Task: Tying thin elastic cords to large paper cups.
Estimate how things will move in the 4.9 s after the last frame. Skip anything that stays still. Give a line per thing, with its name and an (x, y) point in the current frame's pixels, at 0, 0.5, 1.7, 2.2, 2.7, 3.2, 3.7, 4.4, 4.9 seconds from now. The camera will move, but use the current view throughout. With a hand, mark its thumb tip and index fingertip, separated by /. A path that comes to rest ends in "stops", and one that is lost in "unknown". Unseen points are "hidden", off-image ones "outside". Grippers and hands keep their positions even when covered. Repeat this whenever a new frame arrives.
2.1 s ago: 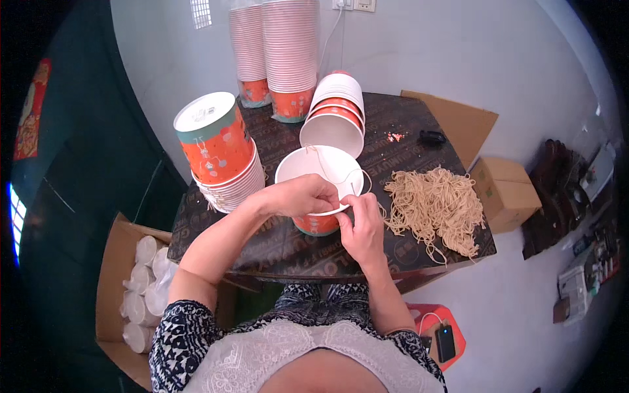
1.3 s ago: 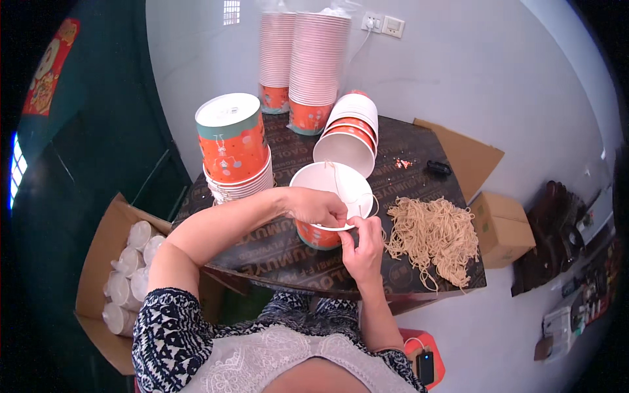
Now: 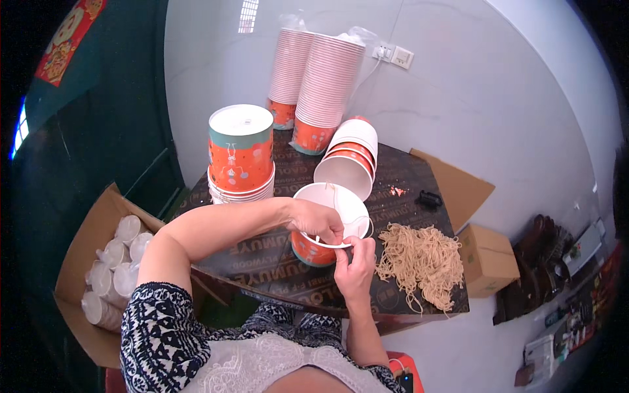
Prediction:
thin tan elastic cord: (358, 219) (355, 216) (350, 241) (346, 240) (338, 235) (339, 236) (341, 232) (349, 227) (350, 218)
left hand: (334, 249)/(331, 250) (338, 239)/(333, 243) (339, 252)/(340, 246) (343, 230)/(331, 237) (327, 215)/(315, 225) (324, 238)/(334, 235) (324, 237)/(320, 238) (342, 239)/(340, 241) (345, 238)/(343, 239)
right hand: (338, 250)/(347, 241) (339, 248)/(348, 238) (352, 258)/(354, 251) (344, 254)/(347, 256) (331, 259)/(336, 264) (332, 250)/(336, 257) (337, 257)/(340, 256) (361, 241)/(360, 234) (362, 222)/(360, 214)

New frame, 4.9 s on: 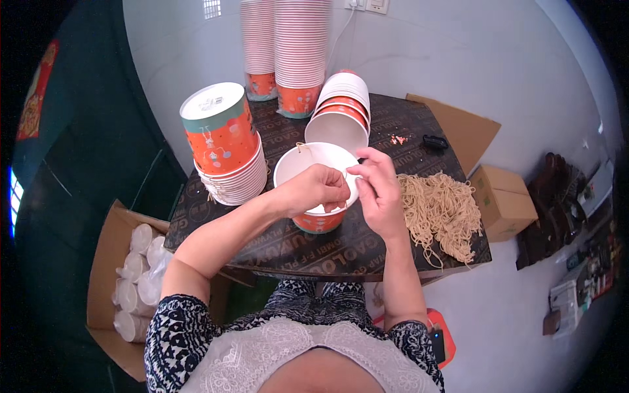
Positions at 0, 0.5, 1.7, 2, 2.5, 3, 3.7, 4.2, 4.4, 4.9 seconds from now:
thin tan elastic cord: (346, 177) (348, 193) (347, 190) (347, 191) (348, 190) (342, 196) (347, 193) (344, 189) (344, 192) (345, 201)
left hand: (345, 199)/(343, 201) (346, 199)/(346, 196) (341, 202)/(341, 198) (342, 195)/(340, 188) (345, 195)/(341, 193) (342, 187)/(337, 194) (340, 194)/(335, 194) (332, 204)/(330, 202) (334, 208)/(332, 206) (339, 204)/(338, 203)
right hand: (359, 180)/(354, 171) (355, 202)/(356, 195) (353, 198)/(353, 190) (352, 197)/(351, 191) (351, 197)/(351, 193) (357, 205)/(362, 205) (344, 205)/(346, 203) (352, 199)/(356, 199) (350, 202)/(355, 200) (347, 210)/(349, 208)

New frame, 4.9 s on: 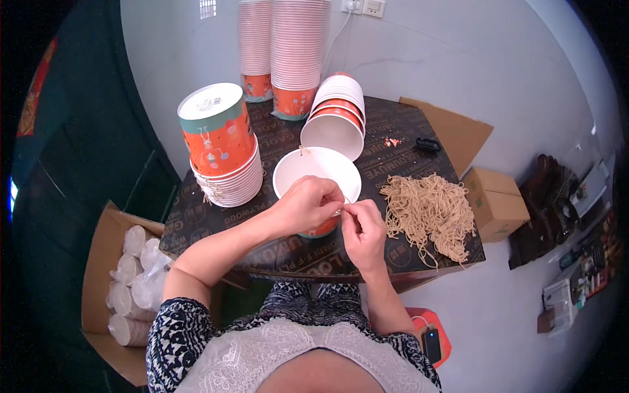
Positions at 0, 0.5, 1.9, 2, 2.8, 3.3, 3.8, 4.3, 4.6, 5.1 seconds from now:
large orange paper cup: (316, 189) (317, 187) (292, 193) (289, 195) (131, 122) (196, 88) (218, 120) (216, 129) stops
thin tan elastic cord: (343, 202) (340, 204) (320, 186) (317, 186) hidden hidden hidden hidden hidden hidden
left hand: (337, 206)/(336, 204) (331, 207)/(334, 205) (285, 246)/(237, 206) (283, 247)/(233, 205) (144, 164)/(95, 117) (196, 137)/(187, 72) (220, 165)/(224, 109) (254, 185)/(240, 136) (320, 250)/(327, 230) (343, 296)/(356, 273)
right hand: (345, 212)/(347, 209) (345, 210)/(344, 210) (314, 241)/(316, 237) (309, 245)/(310, 240) (306, 215)/(304, 211) (311, 211)/(308, 211) stops

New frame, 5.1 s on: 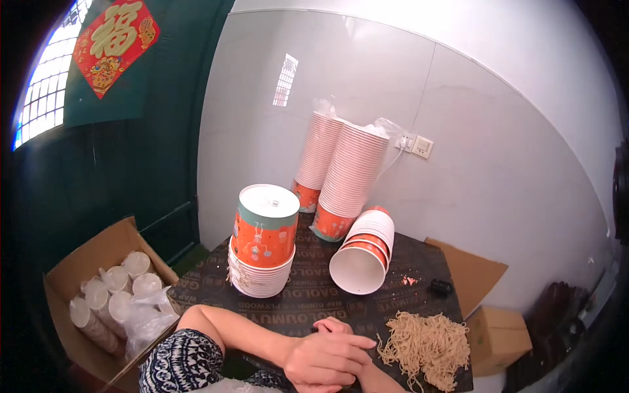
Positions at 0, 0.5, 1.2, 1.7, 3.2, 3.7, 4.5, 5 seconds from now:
large orange paper cup: (358, 268) (358, 268) (358, 268) (358, 268) (358, 268) (358, 268) (354, 276) (338, 296)
left hand: outside/(351, 381) (260, 342)/(304, 346) (213, 340)/(261, 349) (213, 353)/(261, 358) (204, 373)/(242, 366) (200, 343)/(223, 354) (209, 341)/(223, 349) (215, 337)/(229, 344)
right hand: (319, 327)/(316, 325) (320, 326)/(317, 325) (318, 328)/(316, 326) (321, 329)/(319, 327) (317, 329)/(314, 328) (371, 300)/(377, 290) (382, 286)/(382, 286) (381, 291)/(379, 286)

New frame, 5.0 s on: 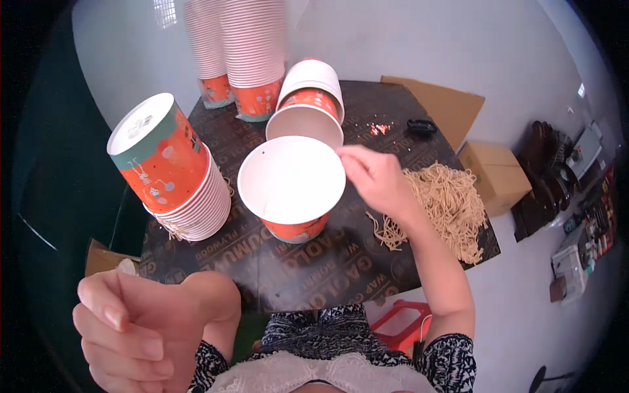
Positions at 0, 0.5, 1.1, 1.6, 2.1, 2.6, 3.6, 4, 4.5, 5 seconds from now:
thin tan elastic cord: hidden hidden hidden (382, 226) (377, 235) (369, 252) (331, 285) (340, 314) (346, 310) (353, 304)
left hand: (131, 390)/(157, 380) outside/(159, 385) outside/(173, 387) outside/(231, 379) (334, 262)/(328, 255) (333, 266)/(328, 274) (336, 312)/(319, 312) (299, 200)/(301, 189) (295, 181)/(301, 180) (310, 197)/(326, 182)
right hand: (347, 158)/(342, 151) (384, 206)/(383, 206) (384, 219)/(386, 220) (393, 208)/(395, 208) (385, 221)/(388, 221) (341, 274)/(346, 269) (340, 314)/(332, 312) (350, 243)/(345, 244) (342, 215)/(339, 220) (336, 205)/(331, 211)

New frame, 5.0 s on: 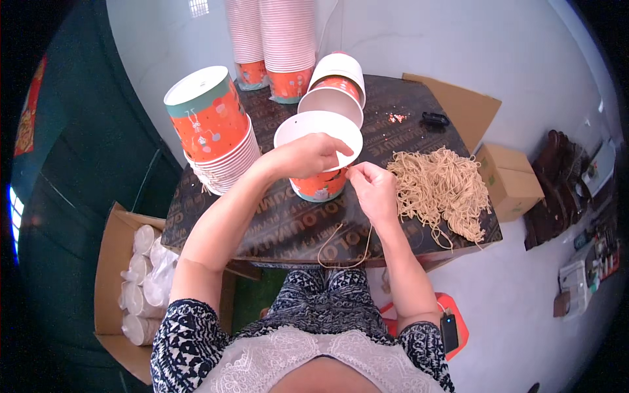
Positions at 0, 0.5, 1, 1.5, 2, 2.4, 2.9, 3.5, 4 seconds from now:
large orange paper cup: (318, 157) (317, 159) (317, 163) (315, 163) (311, 167) (310, 170) stops
thin tan elastic cord: (361, 261) (362, 260) (362, 261) (363, 257) (363, 253) (367, 230) (365, 235) stops
left hand: (331, 160)/(345, 150) (336, 162)/(336, 164) (331, 179)/(329, 180) (342, 177)/(329, 178) (348, 175)/(342, 176) (350, 184)/(349, 183) (353, 179)/(348, 178) (346, 183)/(343, 177) (343, 180)/(342, 176)
right hand: (352, 169)/(348, 175) (347, 175)/(345, 179) (345, 180)/(342, 183) (344, 182)/(341, 187) (347, 185)/(344, 189) (357, 167)/(356, 174) (357, 184)/(358, 175) (355, 186)/(357, 183) (358, 178)/(355, 174)

